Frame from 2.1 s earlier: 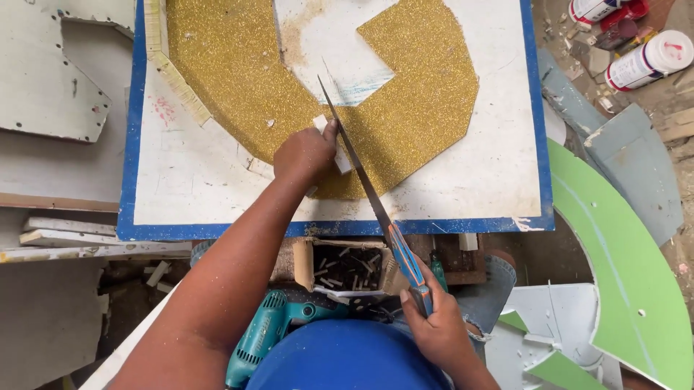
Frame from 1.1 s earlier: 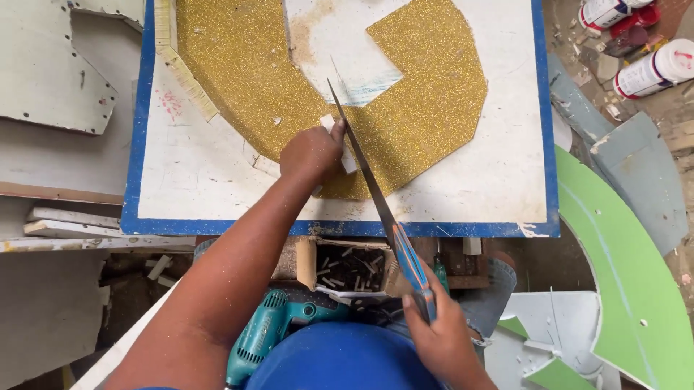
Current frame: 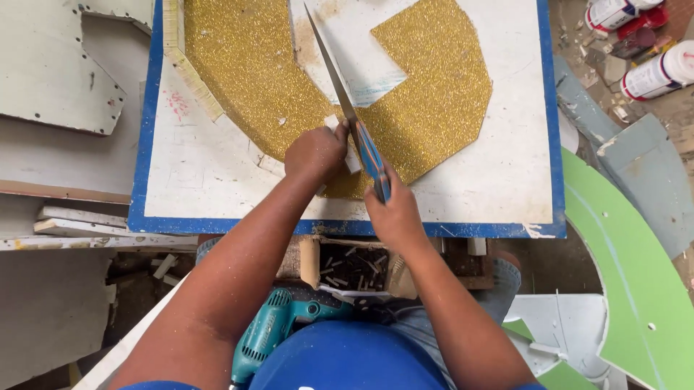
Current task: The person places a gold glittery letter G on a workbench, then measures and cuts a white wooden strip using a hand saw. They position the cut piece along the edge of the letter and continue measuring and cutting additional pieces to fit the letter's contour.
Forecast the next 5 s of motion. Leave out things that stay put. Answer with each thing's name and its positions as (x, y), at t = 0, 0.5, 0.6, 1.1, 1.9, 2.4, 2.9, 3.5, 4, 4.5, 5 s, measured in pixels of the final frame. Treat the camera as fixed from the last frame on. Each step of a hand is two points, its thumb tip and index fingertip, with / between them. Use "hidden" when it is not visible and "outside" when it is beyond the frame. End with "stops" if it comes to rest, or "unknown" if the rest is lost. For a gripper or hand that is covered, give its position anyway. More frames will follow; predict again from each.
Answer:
hand saw with blue handle: (352, 119) (395, 236) (390, 222) (374, 189) (367, 167) (355, 133) (402, 246) (371, 177) (361, 152) (403, 252) (351, 128)
right hand: (367, 194)/(378, 163) (417, 319)/(426, 277) (409, 294)/(417, 255) (395, 265)/(404, 234) (391, 243)/(402, 214) (374, 208)/(381, 178) (423, 326)/(432, 291) (392, 252)/(404, 223) (384, 226)/(394, 197) (423, 328)/(433, 291) (367, 200)/(374, 166)

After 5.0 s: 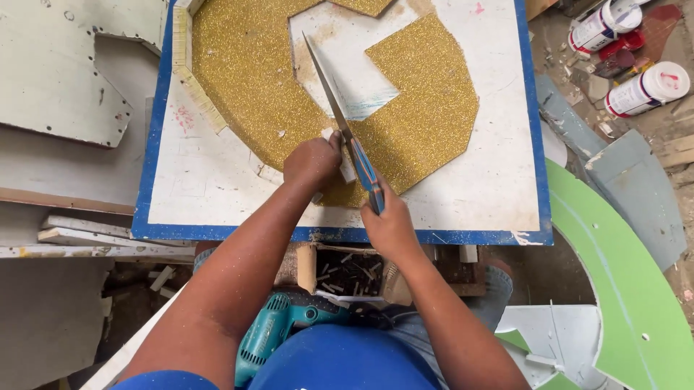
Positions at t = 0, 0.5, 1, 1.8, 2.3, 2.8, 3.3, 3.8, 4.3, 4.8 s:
hand saw with blue handle: (348, 138) (388, 229) (367, 184) (358, 161) (370, 189) (385, 223) (345, 132) (394, 242) (347, 134) (377, 204)
right hand: (364, 204)/(370, 173) (408, 296)/(417, 263) (389, 261)/(399, 231) (381, 230)/(391, 200) (390, 255)/(398, 223) (403, 289)/(412, 254) (370, 208)/(375, 183) (415, 330)/(425, 291) (370, 205)/(376, 183) (399, 272)/(408, 250)

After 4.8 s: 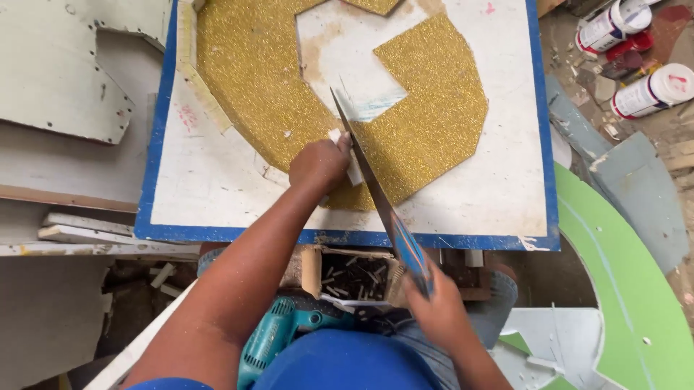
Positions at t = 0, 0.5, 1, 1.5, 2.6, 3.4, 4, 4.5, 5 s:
hand saw with blue handle: (384, 209) (375, 192) (361, 155) (405, 257) (432, 231) (365, 233) (394, 202) (510, 152) (548, 217)
long white wooden strip: (139, 343) (132, 340) (137, 341) (135, 345) (331, 137) (303, 148) (167, 301) (7, 31) (177, 81)
left hand: (347, 132)/(337, 171) (347, 132)/(337, 170) (348, 135)/(333, 161) (348, 134)/(333, 162) (343, 147)/(333, 140) (312, 153)/(298, 141) (357, 206)/(344, 206) (192, 112)/(160, 116) outside
right hand: (406, 278)/(414, 256) (393, 261)/(401, 234) (377, 221)/(387, 200) (421, 341)/(431, 303) (433, 310)/(447, 272) (412, 325)/(414, 283) (410, 267)/(411, 221) (490, 209)/(504, 181) (472, 228)/(514, 188)

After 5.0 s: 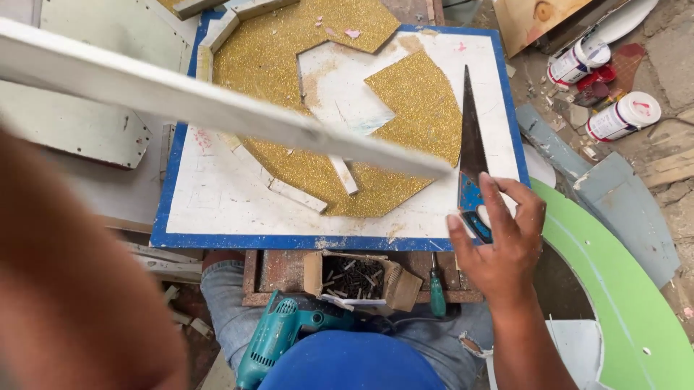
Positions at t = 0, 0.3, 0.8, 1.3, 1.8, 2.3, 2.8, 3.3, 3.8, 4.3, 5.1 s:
long white wooden strip: (206, 105) (320, 196) (375, 211) (484, 134) (464, 119) (421, 250) (454, 245) (460, 224) (456, 214) (454, 214) (455, 220)
short white wooden block: (343, 173) (343, 173) (343, 173) (345, 169) (349, 125) stops
left hand: outside (147, 106)/(160, 108) (273, 120)/(274, 131) (344, 190)/(356, 183) (357, 135)/(334, 111) (308, 193)/(314, 189) (328, 215)/(316, 225) (336, 224)/(331, 201) (333, 219)/(331, 202) (334, 221)/(333, 203) (329, 223)/(330, 205)
right hand: (451, 217)/(480, 178) (423, 269)/(413, 226) (454, 300)/(454, 262) (478, 245)/(505, 234) (469, 208)/(495, 191) (433, 264)/(433, 234) (427, 250)/(423, 228) (426, 228)/(417, 212) (428, 220)/(414, 208) (402, 220)/(392, 207) (401, 224)/(391, 211)

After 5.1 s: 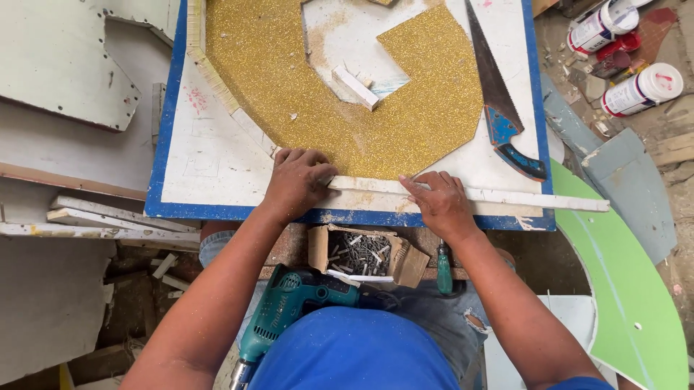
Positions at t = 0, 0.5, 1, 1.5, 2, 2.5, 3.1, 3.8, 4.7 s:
long white wooden strip: (468, 194) (479, 183) (470, 197) stops

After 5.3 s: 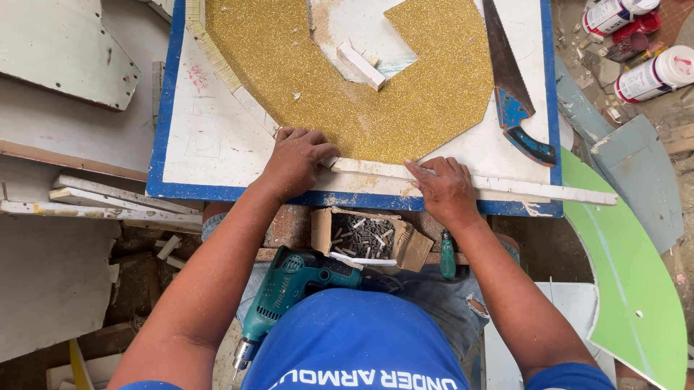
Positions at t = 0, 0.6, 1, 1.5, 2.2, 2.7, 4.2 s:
long white wooden strip: (474, 182) (474, 182) (476, 176) (476, 171) (474, 172) (510, 182) (486, 210)
left hand: (322, 165)/(337, 159) (329, 172)/(336, 158) (336, 175)/(338, 158) (338, 174)/(338, 156) (333, 172)/(336, 155) (300, 155)/(315, 135) (347, 147)/(334, 133)
right hand: (415, 182)/(407, 165) (415, 182)/(407, 165) (415, 178)/(406, 163) (414, 176)/(406, 162) (417, 175)/(409, 162) (446, 169)/(440, 152) (483, 173)/(501, 163)

